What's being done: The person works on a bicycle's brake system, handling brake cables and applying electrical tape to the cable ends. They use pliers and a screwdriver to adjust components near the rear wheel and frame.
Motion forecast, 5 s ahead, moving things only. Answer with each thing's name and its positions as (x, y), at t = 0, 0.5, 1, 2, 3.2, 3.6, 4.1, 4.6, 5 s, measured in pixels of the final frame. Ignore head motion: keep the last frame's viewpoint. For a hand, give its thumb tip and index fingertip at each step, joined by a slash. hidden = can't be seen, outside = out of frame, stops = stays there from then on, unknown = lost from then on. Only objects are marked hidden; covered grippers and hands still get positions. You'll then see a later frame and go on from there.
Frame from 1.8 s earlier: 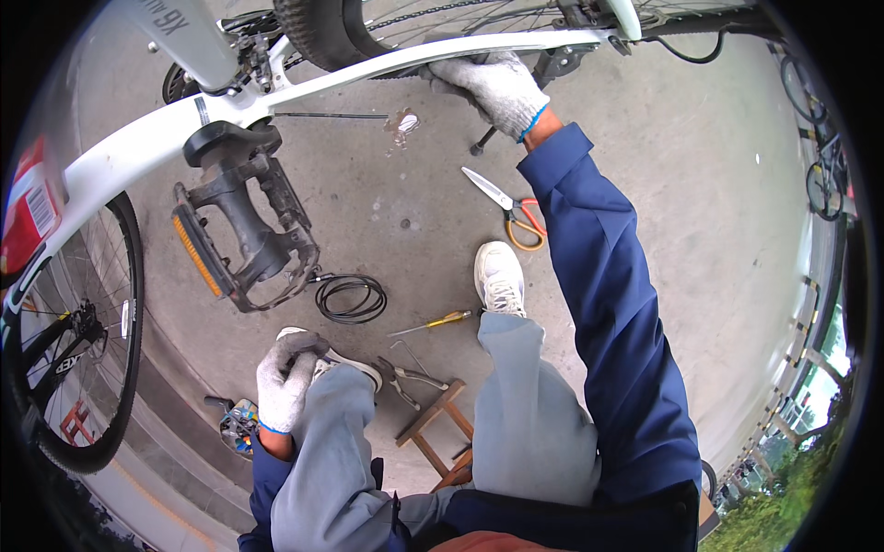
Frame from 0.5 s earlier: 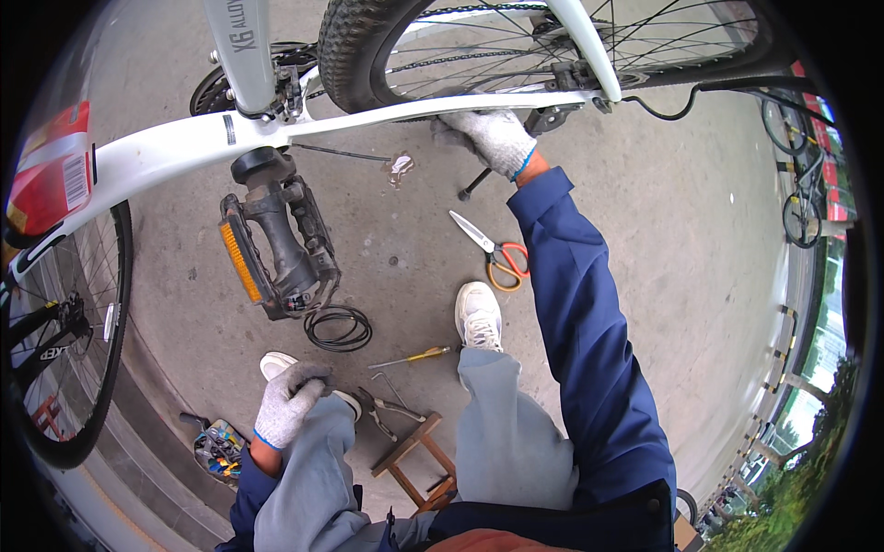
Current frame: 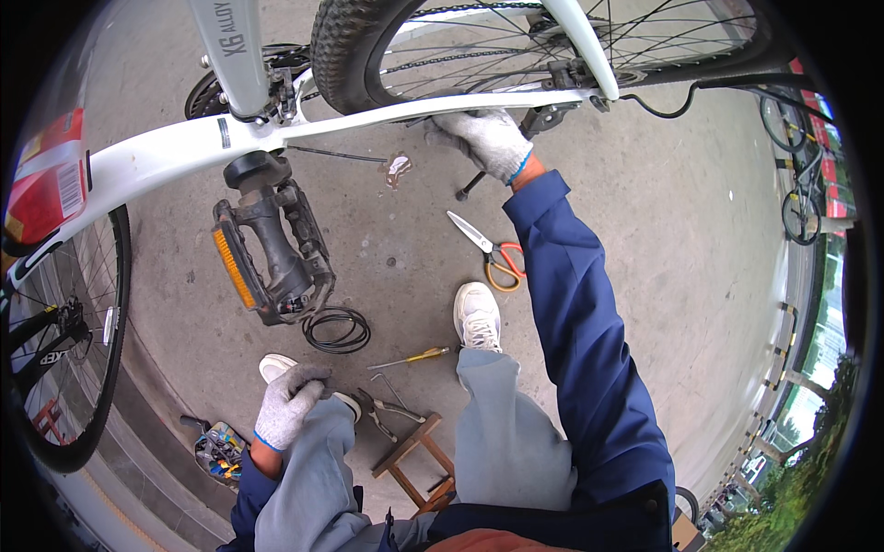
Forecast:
right hand: (435, 118)/(427, 107) (438, 132)/(436, 128) (435, 138)/(432, 138) (394, 222)/(395, 212) (328, 149)/(328, 139) (338, 146)/(340, 133) (347, 148)/(351, 133) stops

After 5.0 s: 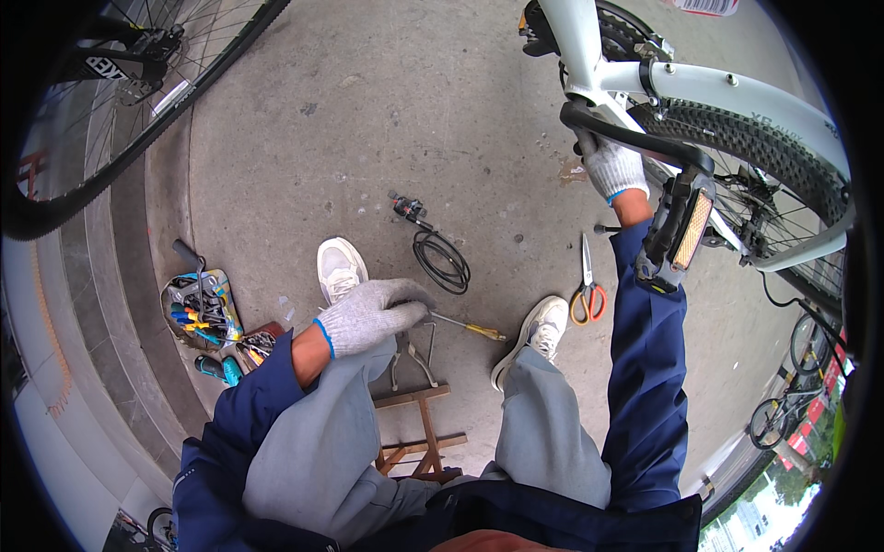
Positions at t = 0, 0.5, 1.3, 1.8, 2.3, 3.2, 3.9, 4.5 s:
coiled black brake hose with caliper: (439, 255) (439, 255) (439, 255) (439, 255) (439, 255) (439, 255) (434, 253) (476, 295)
left hand: (420, 310)/(426, 306) (421, 311)/(428, 306) (422, 311)/(429, 307) (421, 311)/(429, 307) (421, 311)/(429, 308) (424, 312)/(431, 309) (414, 276)/(413, 267) (457, 258)/(456, 244)
right hand: (574, 127)/(579, 119) (574, 131)/(578, 124) (572, 132)/(575, 120) (570, 131)/(572, 119) (569, 126)/(570, 122) (495, 324)/(497, 310) (443, 285)/(442, 267) (503, 327)/(490, 306)

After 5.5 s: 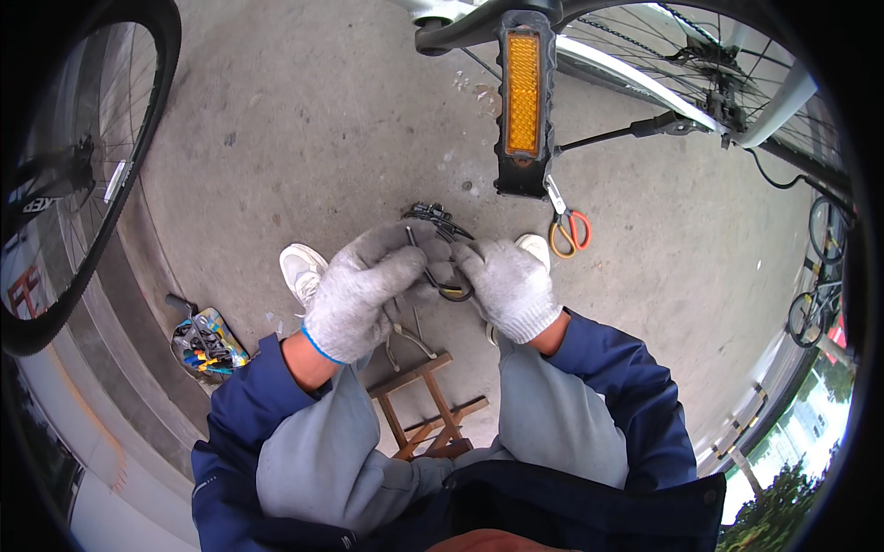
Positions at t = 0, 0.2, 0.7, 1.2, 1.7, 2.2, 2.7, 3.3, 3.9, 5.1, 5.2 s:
coiled black brake hose with caliper: (441, 248) (434, 229) (435, 209) (484, 217) (506, 236) (503, 233) (501, 230) (528, 228) (532, 230) (520, 230) (519, 230)
left hand: (413, 256)/(422, 224) (434, 291)/(443, 260) (439, 292)/(447, 276) (446, 265)/(445, 243) (493, 251)/(489, 233) (489, 262)/(488, 243) (486, 256)/(476, 231) stops
right hand: (473, 277)/(461, 248) (467, 274)/(454, 244) (458, 300)/(453, 263) (465, 290)/(464, 266) (491, 277)/(482, 258) (483, 282)/(484, 266) (489, 280)/(480, 270) (491, 280)/(485, 263) (487, 284)/(483, 266) (487, 291)/(470, 281) (488, 291)/(469, 282)

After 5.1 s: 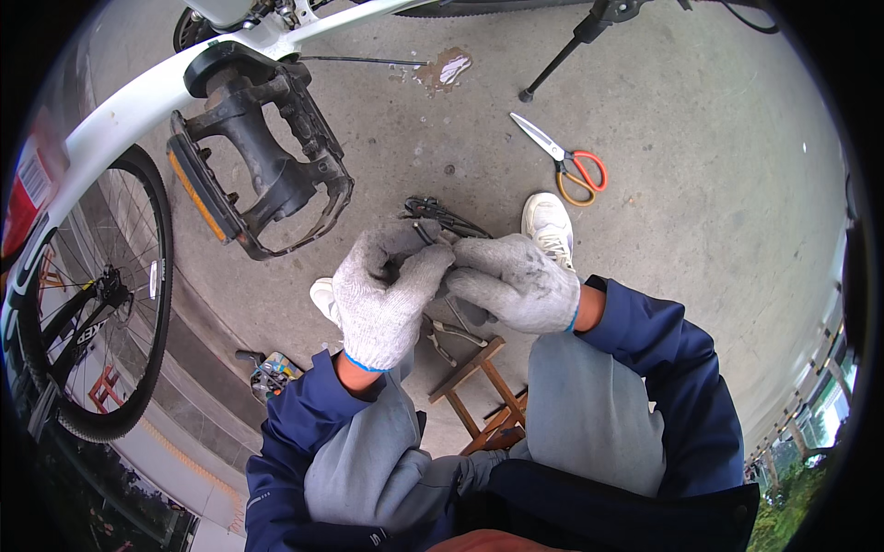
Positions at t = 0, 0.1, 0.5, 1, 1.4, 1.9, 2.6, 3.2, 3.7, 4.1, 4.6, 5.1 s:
coiled black brake hose with caliper: (443, 221) (440, 221) (440, 222) (440, 229) (445, 219) (445, 219) (438, 198) (443, 220) (426, 241) (429, 246) (454, 272) (519, 278)
left hand: (437, 254)/(424, 235) (438, 255)/(426, 234) (436, 255)/(425, 236) (398, 242)/(427, 238) (413, 253)/(427, 229) (396, 255)/(408, 247) (447, 291)/(447, 260) (447, 291)/(445, 262) (403, 256)/(404, 244) (243, 251)/(252, 227) (133, 331)/(135, 301) (122, 350)/(126, 321)
right hand: (453, 289)/(441, 280) (452, 288)/(440, 281) (453, 287)/(440, 286) (455, 302)/(440, 296) (452, 296)/(437, 289) (457, 307)/(443, 294) (455, 297)/(446, 276) (446, 292)/(429, 273) (444, 285)/(435, 294) (452, 283)/(445, 276) (455, 274)/(456, 265) (503, 223)/(507, 212)

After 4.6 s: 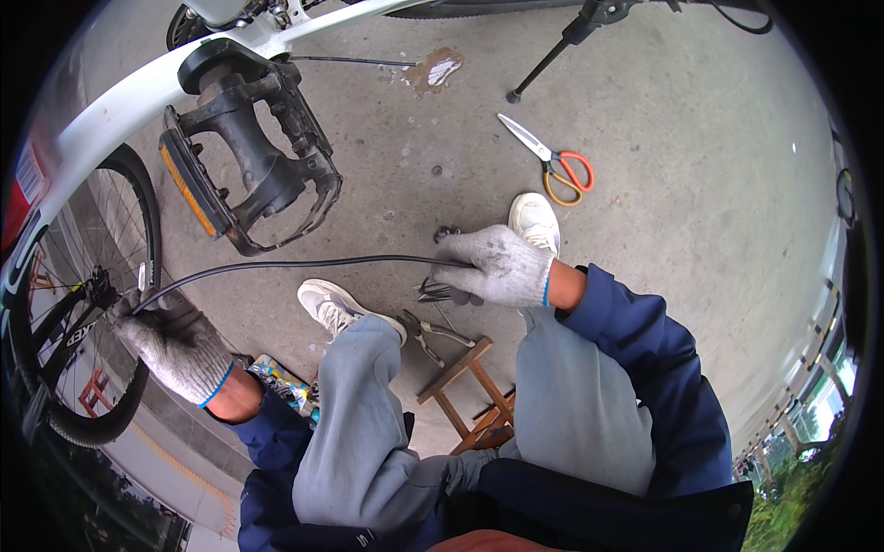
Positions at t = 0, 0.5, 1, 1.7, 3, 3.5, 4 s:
coiled black brake hose with caliper: (442, 270) (507, 276) (493, 241) (471, 232) (457, 257) stops
left hand: (122, 332)/(125, 302) (112, 350)/(115, 321) (254, 254)/(262, 246) (372, 283)/(377, 265) (393, 277)/(389, 256) stops
right hand: (442, 273)/(444, 264) (490, 223)/(494, 212) (507, 200)/(513, 196) (500, 196)/(506, 191) (472, 233)/(468, 204) stops

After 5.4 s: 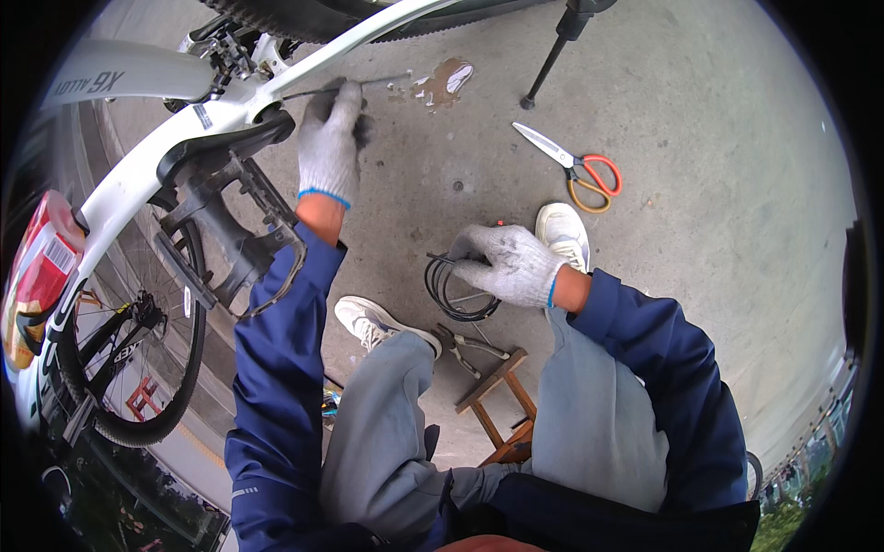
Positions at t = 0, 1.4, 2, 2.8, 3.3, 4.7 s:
coiled black brake hose with caliper: (459, 286) (481, 292) (481, 298) (482, 294) (487, 292) (394, 227)
black bicycle cable housing: (348, 86) (344, 126) (323, 132) (269, 93) (272, 86) (332, 156)
left hand: (351, 90)/(349, 89) (277, 106)/(273, 96) (279, 98)/(280, 85) (291, 101)/(291, 87) (288, 93)/(292, 81) (285, 116)/(320, 111)
right hand: (460, 267)/(460, 254) (485, 268)/(490, 254) (491, 279)/(488, 265) (500, 272)/(499, 268) (508, 270)/(505, 268) (412, 183)/(405, 175)

